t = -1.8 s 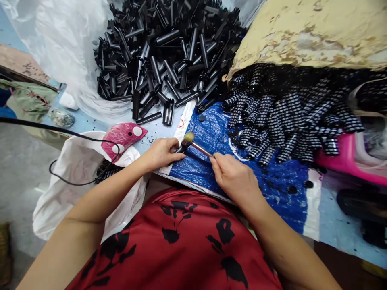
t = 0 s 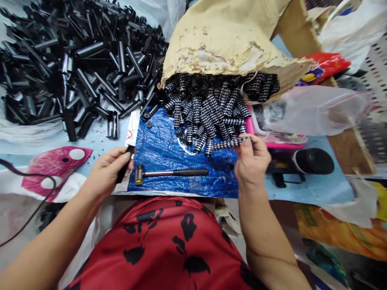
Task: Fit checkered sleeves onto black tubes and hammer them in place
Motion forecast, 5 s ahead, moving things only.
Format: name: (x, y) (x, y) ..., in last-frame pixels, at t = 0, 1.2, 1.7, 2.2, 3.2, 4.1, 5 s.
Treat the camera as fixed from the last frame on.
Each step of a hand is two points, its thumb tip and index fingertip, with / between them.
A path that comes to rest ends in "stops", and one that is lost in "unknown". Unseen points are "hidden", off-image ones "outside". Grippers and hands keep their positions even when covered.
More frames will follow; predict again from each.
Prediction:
small mallet with yellow tip: (171, 172) (171, 172) (171, 172) (179, 167) (170, 176) stops
black plastic tube: (125, 164) (154, 161) (156, 170) (134, 160) (72, 195) hidden hidden
checkered sleeve: (233, 143) (163, 168) (158, 173) (134, 163) (73, 197) hidden hidden
checkered sleeve: hidden hidden hidden hidden hidden (224, 142) (188, 160)
left hand: (135, 154)/(131, 151) (154, 155)/(161, 167) (162, 162)/(164, 165) (139, 164)/(133, 164) (93, 196)/(75, 193) unknown
right hand: (242, 139)/(238, 138) (159, 189)/(170, 154) (154, 187)/(162, 155) (179, 171)/(175, 166) (173, 178)/(171, 173) (219, 153)/(224, 145) (196, 139)/(181, 146)

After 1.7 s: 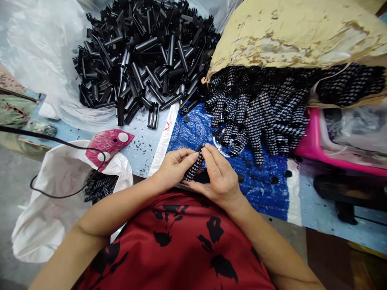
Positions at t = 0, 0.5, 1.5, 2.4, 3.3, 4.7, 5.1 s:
small mallet with yellow tip: (203, 176) (214, 165) (202, 172) (204, 170) (204, 170) (204, 170) (200, 168)
black plastic tube: (192, 163) (167, 150) (118, 169) hidden hidden hidden hidden
checkered sleeve: (194, 166) (167, 152) (118, 170) hidden hidden hidden hidden
black plastic tube: hidden hidden hidden hidden (189, 152) (187, 162) (164, 143)
checkered sleeve: hidden hidden hidden (271, 147) (227, 159) (190, 163) (165, 145)
left hand: (203, 155)/(199, 159) (172, 154)/(166, 153) (133, 173)/(119, 167) unknown
right hand: (186, 179)/(204, 149) (213, 169)/(210, 163) (203, 175)/(202, 169) (263, 158)/(270, 150) (244, 138)/(220, 143) (187, 186)/(204, 150) (207, 174)/(207, 168)

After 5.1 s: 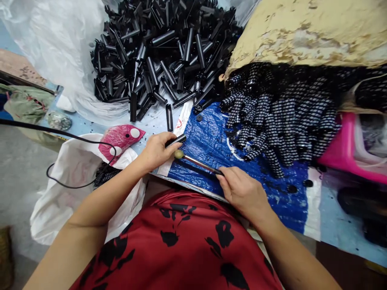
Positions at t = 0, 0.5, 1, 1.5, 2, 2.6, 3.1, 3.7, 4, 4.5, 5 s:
small mallet with yellow tip: (212, 169) (214, 161) (199, 178) (211, 170) (222, 173) (222, 173) (222, 173) (222, 173) (222, 173) (227, 165) (212, 161)
black plastic tube: (176, 141) (180, 148) (182, 147) hidden hidden hidden hidden hidden hidden hidden hidden
checkered sleeve: (176, 143) (180, 150) (182, 150) hidden hidden hidden hidden hidden hidden hidden hidden
black plastic tube: (169, 118) (169, 118) (169, 118) (167, 116) (177, 129) (192, 150) (211, 154) (213, 157) (208, 166) (174, 142) (181, 149)
checkered sleeve: hidden hidden hidden hidden (274, 166) (245, 162) (224, 158) (217, 166) (211, 168) (174, 144) (181, 151)
left hand: (180, 146)/(179, 142) (185, 155)/(175, 153) (180, 155)/(171, 151) (170, 122)/(161, 124) unknown
right hand: (219, 177)/(219, 170) (217, 166)/(217, 161) (209, 183)/(207, 175) (228, 172)/(232, 163) (271, 165)/(276, 161) (268, 141)/(236, 143) (229, 169)/(237, 134) (203, 182)/(240, 156) (200, 190)/(226, 153) (225, 168)/(222, 165) (212, 163)/(213, 164)

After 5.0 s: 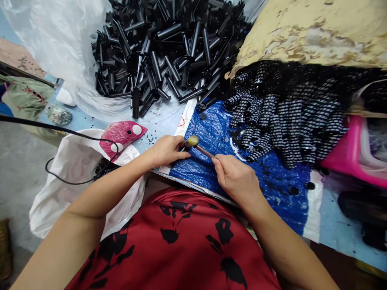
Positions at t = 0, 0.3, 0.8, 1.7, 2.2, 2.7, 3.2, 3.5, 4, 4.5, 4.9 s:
small mallet with yellow tip: (216, 160) (202, 176) (218, 174) (227, 171) stops
black plastic tube: hidden hidden hidden (157, 85) (165, 89) (162, 102) (170, 100) (201, 142) (214, 153) (218, 155) (212, 162)
checkered sleeve: hidden hidden hidden hidden (300, 156) (279, 172) (238, 169) (241, 167) (227, 158) (219, 163) (214, 164)
left hand: (190, 155)/(181, 151) (190, 156)/(182, 150) (135, 178)/(138, 167) (162, 88)/(159, 80) (171, 87)/(165, 88) (162, 102)/(151, 115) (172, 109)/(172, 102) (211, 139)/(204, 140) (233, 162)/(225, 160) (226, 148)/(221, 155) (221, 155)/(215, 155)
right hand: (216, 162)/(216, 163) (199, 178)/(201, 177) (216, 176)/(222, 171) (236, 167)/(238, 158) (290, 157)/(303, 152) (315, 156)/(274, 160) (254, 152)/(228, 158) (254, 149)/(227, 150) (236, 166)/(239, 131) (206, 184)/(243, 151) (202, 184)/(236, 150)

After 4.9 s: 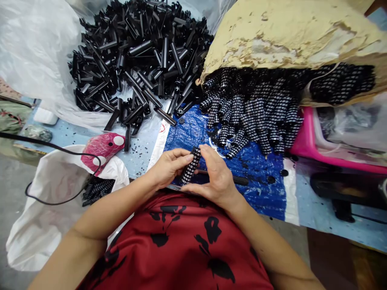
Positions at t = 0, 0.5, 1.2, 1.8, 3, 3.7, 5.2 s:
small mallet with yellow tip: (204, 173) (218, 167) (200, 166) (209, 176) stops
black plastic tube: (189, 164) (169, 155) (164, 158) (114, 178) hidden hidden hidden
checkered sleeve: (191, 166) (169, 157) (164, 160) (115, 180) hidden hidden hidden
black plastic tube: hidden hidden hidden hidden (142, 140) (187, 156) (192, 169)
checkered sleeve: hidden hidden hidden hidden (259, 161) (222, 165) (195, 172)
left hand: (195, 157)/(193, 157) (175, 162)/(166, 158) (173, 160)/(165, 155) (118, 185)/(107, 183) (145, 139)/(143, 144) (197, 154)/(191, 156) (201, 163)/(198, 163)
right hand: (184, 187)/(204, 151) (213, 168)/(208, 161) (199, 169)/(194, 162) (208, 178)/(211, 173) (262, 163)/(262, 147) (233, 150)/(213, 153) (185, 190)/(205, 154)

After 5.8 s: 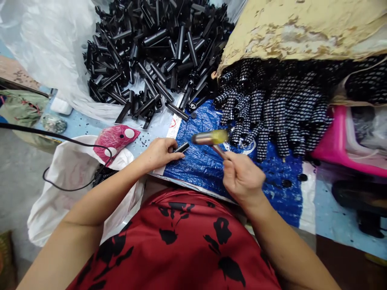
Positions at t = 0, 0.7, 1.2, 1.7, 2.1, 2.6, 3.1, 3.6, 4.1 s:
small mallet with yellow tip: (230, 161) (209, 175) (216, 173) stops
black plastic tube: (177, 111) (177, 111) (177, 111) (179, 124) (186, 145) (184, 151) (199, 138) (199, 137) (196, 154)
checkered sleeve: hidden hidden hidden (270, 144) (247, 155) (221, 164) (211, 133) (206, 153) (198, 157)
left hand: (185, 155)/(174, 154) (170, 156)/(164, 154) (175, 119)/(178, 117) (186, 130)/(179, 128) (186, 145)/(192, 143) (191, 139)/(188, 138) (217, 144)/(211, 142) (203, 130)/(203, 146) (209, 145)/(205, 146)
right hand: (223, 160)/(218, 157) (206, 179)/(204, 172) (216, 173)/(220, 166) (266, 150)/(274, 143) (274, 139)/(248, 143) (225, 143)/(211, 152) (225, 125)/(205, 125) (194, 172)/(219, 130) (190, 170)/(209, 135)

